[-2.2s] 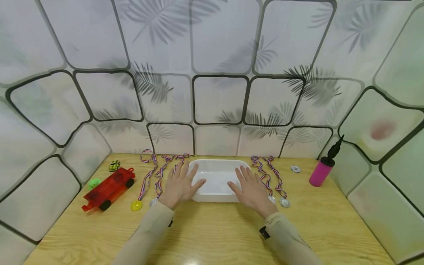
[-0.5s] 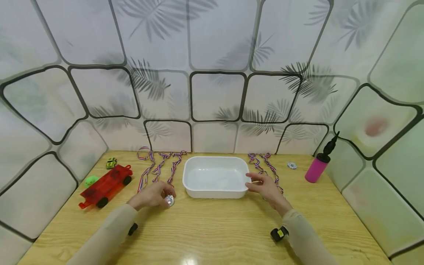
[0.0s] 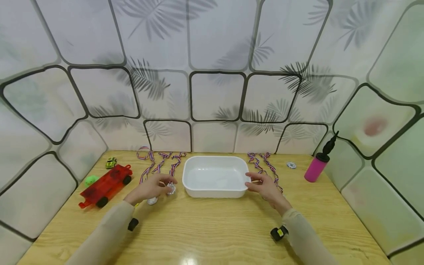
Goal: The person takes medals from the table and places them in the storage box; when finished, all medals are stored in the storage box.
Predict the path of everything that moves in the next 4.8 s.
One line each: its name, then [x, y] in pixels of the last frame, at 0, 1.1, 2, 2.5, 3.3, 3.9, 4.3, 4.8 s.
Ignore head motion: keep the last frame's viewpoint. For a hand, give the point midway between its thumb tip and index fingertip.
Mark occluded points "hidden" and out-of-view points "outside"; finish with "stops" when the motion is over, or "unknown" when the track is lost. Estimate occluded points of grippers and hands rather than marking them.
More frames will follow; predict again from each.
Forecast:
silver medal with striped ribbon: [171, 189] [173, 144] [178, 111] [192, 128] [209, 149] [219, 160] [226, 167] [234, 172]
left hand: [175, 186] [176, 142] [180, 111] [194, 126] [211, 148] [221, 159] [226, 167] [233, 171]

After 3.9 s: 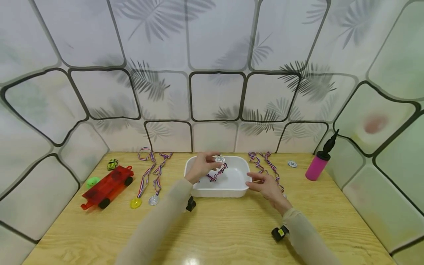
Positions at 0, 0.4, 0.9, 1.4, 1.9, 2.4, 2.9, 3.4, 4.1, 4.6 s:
silver medal with striped ribbon: [220, 160] [227, 167] [235, 171] [238, 175] stops
left hand: [222, 159] [227, 166] [234, 170] [236, 174] [235, 171] [233, 170] [220, 167] [204, 163] [178, 163] [165, 174]

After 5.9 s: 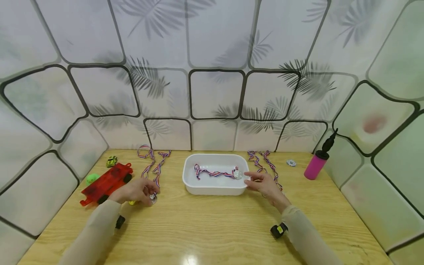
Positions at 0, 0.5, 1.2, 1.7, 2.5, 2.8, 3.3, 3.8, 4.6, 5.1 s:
silver medal with striped ribbon: [152, 197] [157, 196] [157, 195] [160, 185] [167, 159] [169, 155] [167, 138] [175, 118] [200, 126] [204, 144]
left hand: [156, 199] [161, 198] [161, 197] [163, 180] [171, 158] [173, 153] [172, 136] [178, 116] [203, 124] [207, 143]

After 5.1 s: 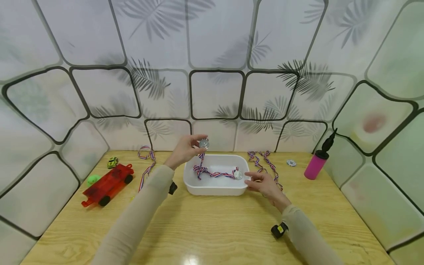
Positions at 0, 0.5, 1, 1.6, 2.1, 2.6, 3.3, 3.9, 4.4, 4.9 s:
silver medal with striped ribbon: [204, 144] [214, 154] [220, 159] [226, 167] [228, 171] [229, 174] stops
left hand: [207, 143] [218, 153] [223, 158] [227, 167] [229, 170] [228, 173] [225, 168] [210, 162] [193, 164] [179, 168]

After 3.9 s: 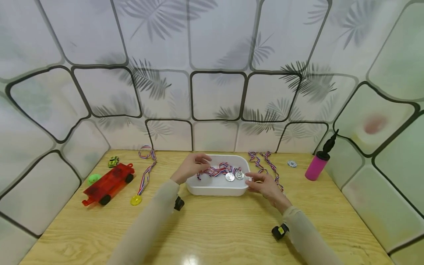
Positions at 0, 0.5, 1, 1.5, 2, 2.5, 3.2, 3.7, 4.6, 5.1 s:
gold medal with striped ribbon: [136, 200] [136, 200] [136, 200] [136, 200] [136, 200] [137, 200] [137, 198] [137, 198] [142, 195] [146, 182]
left hand: [211, 163] [194, 164] [180, 169] [159, 176] [145, 188] [139, 198] [141, 200] [141, 200] [146, 196] [150, 181]

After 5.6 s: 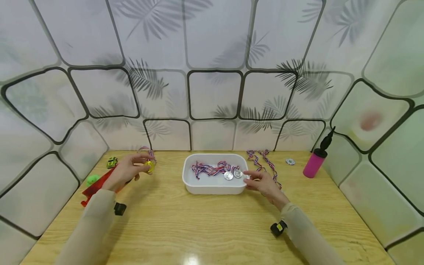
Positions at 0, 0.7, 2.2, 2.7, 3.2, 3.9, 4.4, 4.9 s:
gold medal with striped ribbon: [150, 167] [155, 142] [189, 112] [198, 128] [206, 140] [212, 158] [221, 170] [222, 172]
left hand: [153, 162] [160, 140] [193, 110] [202, 125] [210, 139] [214, 154] [223, 166] [224, 169]

